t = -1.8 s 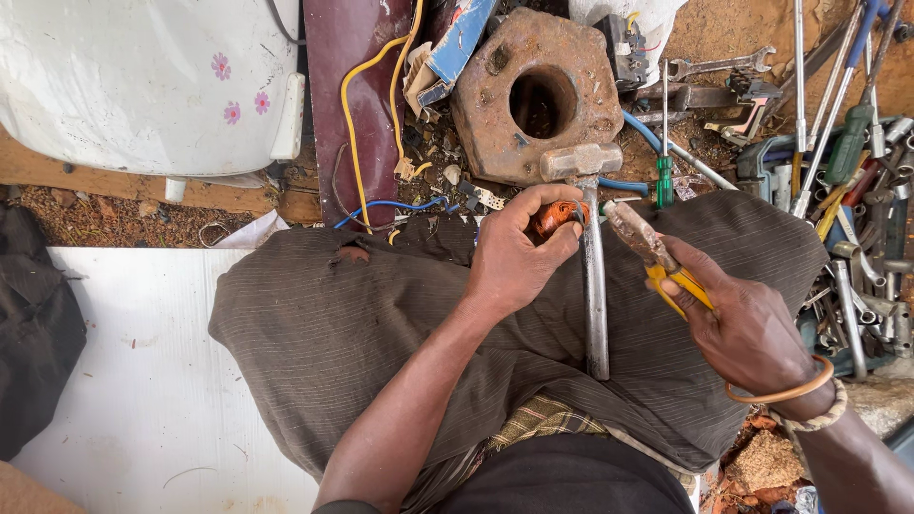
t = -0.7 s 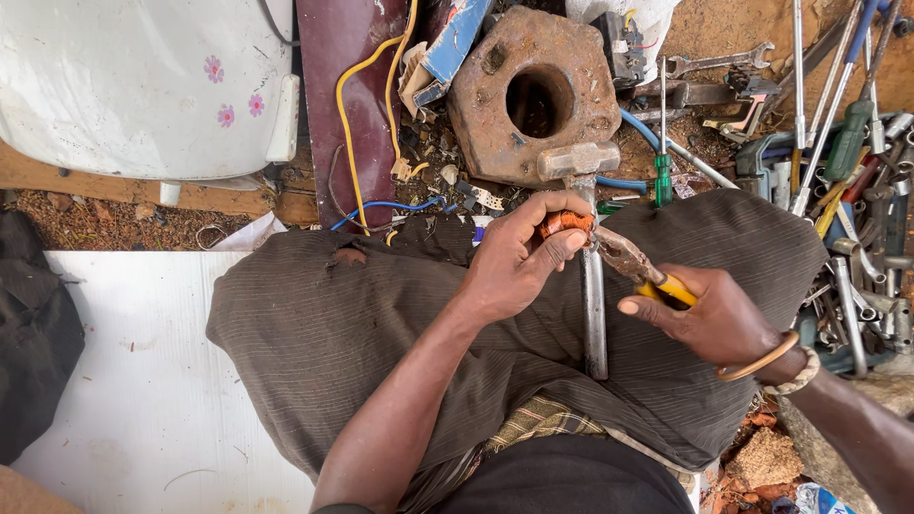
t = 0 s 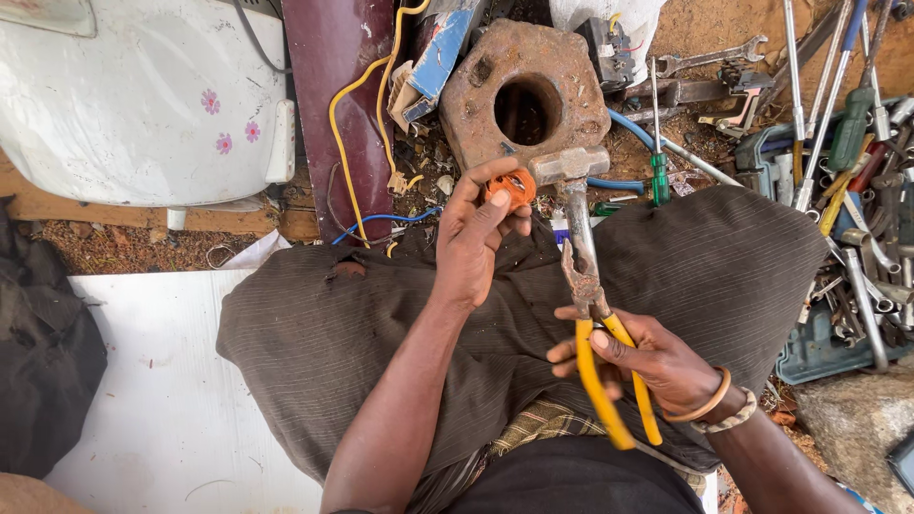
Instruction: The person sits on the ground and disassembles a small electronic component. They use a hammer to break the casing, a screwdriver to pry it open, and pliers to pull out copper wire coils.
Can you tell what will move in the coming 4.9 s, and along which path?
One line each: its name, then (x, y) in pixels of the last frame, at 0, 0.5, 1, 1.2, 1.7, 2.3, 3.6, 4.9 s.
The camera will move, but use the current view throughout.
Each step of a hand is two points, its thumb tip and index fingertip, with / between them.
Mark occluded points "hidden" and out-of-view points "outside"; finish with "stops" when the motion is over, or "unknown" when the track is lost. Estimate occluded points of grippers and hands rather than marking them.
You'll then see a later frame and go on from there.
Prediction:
yellow-handled pliers: (597, 326) (597, 282) (584, 203) (568, 227) (597, 208) (601, 215) (621, 217) (504, 305)
copper wire coil: (510, 187) (498, 199) (497, 229) (468, 199) (525, 197) (523, 205) (507, 261) (540, 218)
left hand: (504, 198)/(508, 169) (520, 204)/(511, 176) (522, 233)/(526, 223) (461, 192)/(476, 178) (520, 201)/(521, 166) (540, 222)/(540, 182) (526, 218)/(546, 232) (541, 240)/(541, 185)
right hand: (600, 333)/(564, 313) (591, 297)/(568, 253) (563, 226)/(558, 181) (544, 245)/(548, 201) (548, 222)/(575, 183) (544, 231)/(578, 199) (581, 222)/(596, 193) (544, 252)/(555, 197)

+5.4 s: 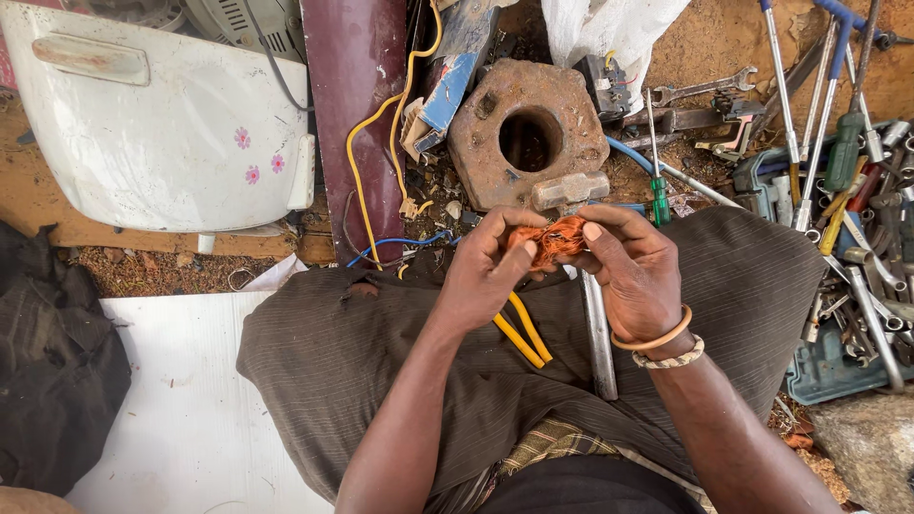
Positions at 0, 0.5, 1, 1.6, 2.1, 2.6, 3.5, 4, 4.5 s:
left hand: (534, 246)/(542, 221) (558, 255)/(544, 210) (538, 260)/(550, 215) (543, 254)/(548, 218) (565, 255)/(542, 220) (547, 254)/(559, 214) (565, 262)/(562, 236) (537, 238)/(541, 232) (566, 253)/(547, 219)
right hand: (595, 230)/(586, 212) (572, 266)/(583, 243) (576, 255)/(582, 230) (568, 264)/(579, 243) (584, 256)/(603, 239) (581, 257)/(599, 241) (583, 259)/(590, 236) (566, 276)/(584, 257) (563, 269)/(562, 256)

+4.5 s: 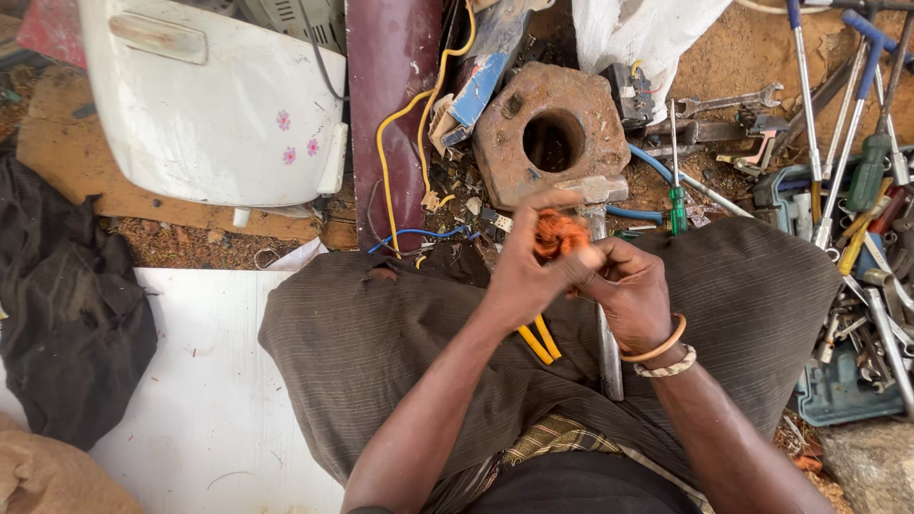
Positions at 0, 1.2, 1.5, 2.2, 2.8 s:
thin blue wire: (417, 231) (417, 231) (417, 231) (417, 231) (500, 246)
left hand: (583, 253)/(566, 219) (436, 210)/(433, 183) (419, 202)/(410, 204) (432, 222)/(437, 211) (470, 247)/(501, 217)

